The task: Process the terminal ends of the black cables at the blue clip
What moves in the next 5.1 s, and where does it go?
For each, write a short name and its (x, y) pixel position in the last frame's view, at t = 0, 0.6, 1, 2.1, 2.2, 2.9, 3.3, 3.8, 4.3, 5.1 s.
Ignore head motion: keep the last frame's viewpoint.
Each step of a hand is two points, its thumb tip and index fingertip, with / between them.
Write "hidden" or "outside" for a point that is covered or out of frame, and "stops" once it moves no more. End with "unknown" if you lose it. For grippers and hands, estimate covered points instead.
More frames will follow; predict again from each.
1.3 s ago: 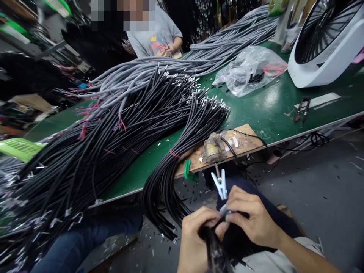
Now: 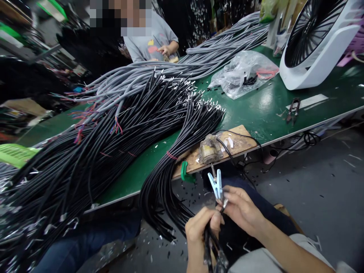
bunch of black cables: (212, 238) (207, 234) (203, 234) (204, 226) (206, 221) (222, 226) (224, 235) (223, 236) (216, 233) (213, 232)
left hand: (217, 211)/(224, 225) (210, 206)/(215, 229) (211, 206)/(214, 228) (224, 215)/(219, 220) (223, 208)/(219, 216) (226, 219)/(235, 213) (229, 220)/(234, 219) (226, 216)/(230, 217) (222, 212)/(228, 219) (217, 208)/(223, 226)
right hand: (226, 196)/(222, 195) (222, 205)/(221, 197) (225, 199)/(221, 209) (218, 171)/(210, 187) (218, 171)/(209, 185) (233, 220)/(231, 224) (229, 203)/(236, 216) (228, 200)/(232, 208) (228, 199)/(224, 205) (224, 205)/(232, 199)

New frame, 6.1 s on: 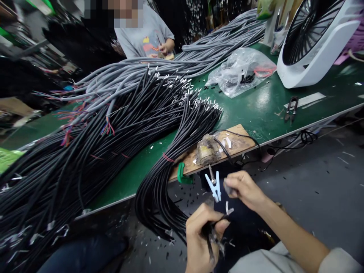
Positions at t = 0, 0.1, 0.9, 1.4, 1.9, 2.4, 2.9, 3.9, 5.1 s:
bunch of black cables: (211, 234) (207, 235) (211, 229) (212, 240) (216, 235) (224, 237) (212, 230) (206, 230) (214, 229)
left hand: (228, 218)/(225, 228) (226, 222)/(223, 227) (226, 215)/(229, 217) (221, 222)/(227, 216) (220, 211)/(225, 218) (227, 215)/(232, 223) (219, 210)/(223, 233) (224, 216)/(221, 227) (225, 218)/(228, 215)
right hand: (221, 183)/(228, 197) (219, 172)/(218, 191) (231, 204)/(230, 207) (228, 206)/(229, 214) (226, 200)/(225, 209) (224, 189)/(226, 188) (224, 211)/(223, 209) (220, 190)/(223, 196) (228, 206)/(229, 217)

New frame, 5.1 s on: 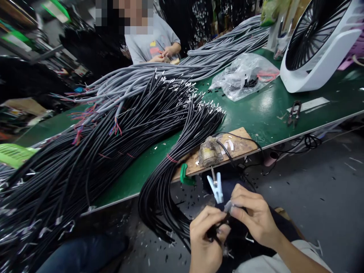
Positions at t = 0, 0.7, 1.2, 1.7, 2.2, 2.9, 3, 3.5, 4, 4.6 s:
bunch of black cables: (215, 231) (215, 228) (218, 232) (208, 229) (209, 226) (204, 220) (204, 220) (200, 225) (213, 230) (210, 232)
left hand: (226, 221)/(230, 218) (223, 215)/(229, 227) (223, 215)/(227, 238) (217, 210)/(220, 227) (226, 222)/(226, 233) (221, 211)/(218, 217) (221, 210)/(218, 217) (208, 213)/(222, 224) (222, 213)/(223, 217) (219, 213)/(222, 235)
right hand: (229, 208)/(230, 220) (231, 199)/(228, 202) (229, 213)/(227, 202) (229, 214)/(230, 217) (231, 213)/(233, 226) (216, 174)/(208, 189) (219, 173)/(209, 191) (236, 191)/(237, 195) (225, 199)/(230, 210) (225, 201)/(222, 198)

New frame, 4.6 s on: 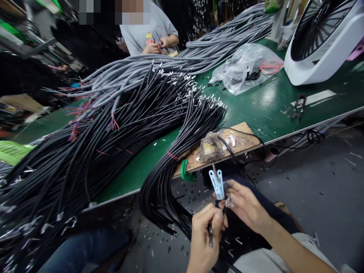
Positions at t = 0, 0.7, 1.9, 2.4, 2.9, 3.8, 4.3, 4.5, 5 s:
bunch of black cables: (212, 227) (211, 230) (208, 231) (203, 224) (207, 213) (195, 216) (211, 221) (212, 219) (207, 222)
left hand: (220, 209)/(224, 230) (221, 209)/(222, 222) (221, 217)/(223, 238) (221, 217)/(218, 223) (221, 202)/(223, 208) (205, 204)/(218, 209) (220, 206)/(223, 208) (220, 207)/(222, 211) (220, 206)/(221, 225)
right hand: (227, 197)/(223, 194) (224, 199)/(225, 186) (229, 221)/(233, 236) (213, 175)/(221, 187) (218, 169)/(208, 186) (222, 204)/(227, 211) (223, 199)/(222, 210) (222, 196)/(222, 206) (220, 205)/(223, 205)

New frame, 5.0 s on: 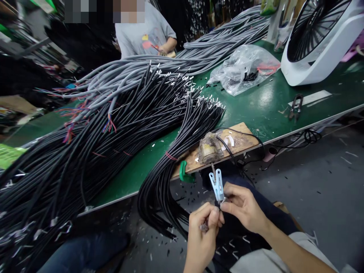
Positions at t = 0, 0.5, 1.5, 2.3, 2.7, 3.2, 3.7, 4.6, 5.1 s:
bunch of black cables: (207, 224) (209, 225) (210, 221) (213, 219) (219, 225) (212, 226) (208, 225) (215, 218) (218, 219)
left hand: (220, 208)/(221, 226) (219, 208)/(217, 224) (220, 205)/(218, 220) (224, 206)/(221, 219) (231, 216)/(231, 224) (216, 209)/(221, 226) (224, 217)/(220, 228) (227, 210)/(229, 212) (224, 210)/(228, 216)
right hand: (220, 206)/(223, 206) (227, 202)/(226, 204) (230, 198)/(222, 194) (230, 199)/(226, 197) (229, 207)/(235, 208) (226, 208)/(224, 221) (223, 182)/(225, 195) (229, 211)/(231, 210) (230, 202)/(229, 215)

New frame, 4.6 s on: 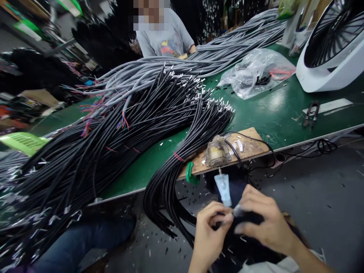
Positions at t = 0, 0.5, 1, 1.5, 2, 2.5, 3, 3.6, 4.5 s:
bunch of black cables: (219, 224) (221, 225) (224, 223) (221, 224) (222, 220) (220, 217) (215, 229) (213, 219) (185, 230)
left hand: (232, 217)/(233, 219) (229, 216)/(232, 223) (225, 216)/(228, 239) (232, 217)/(226, 233) (230, 217)/(229, 227) (224, 211)/(226, 226) (230, 235)/(226, 243) (227, 213)/(222, 226) (185, 197)/(156, 187)
right hand: (234, 218)/(237, 218) (236, 209)/(234, 223) (234, 201)/(231, 212) (231, 209)/(235, 219) (232, 206)/(231, 210) (233, 211)/(232, 218) (233, 223)/(239, 241) (224, 174)/(216, 192) (244, 197)/(243, 203)

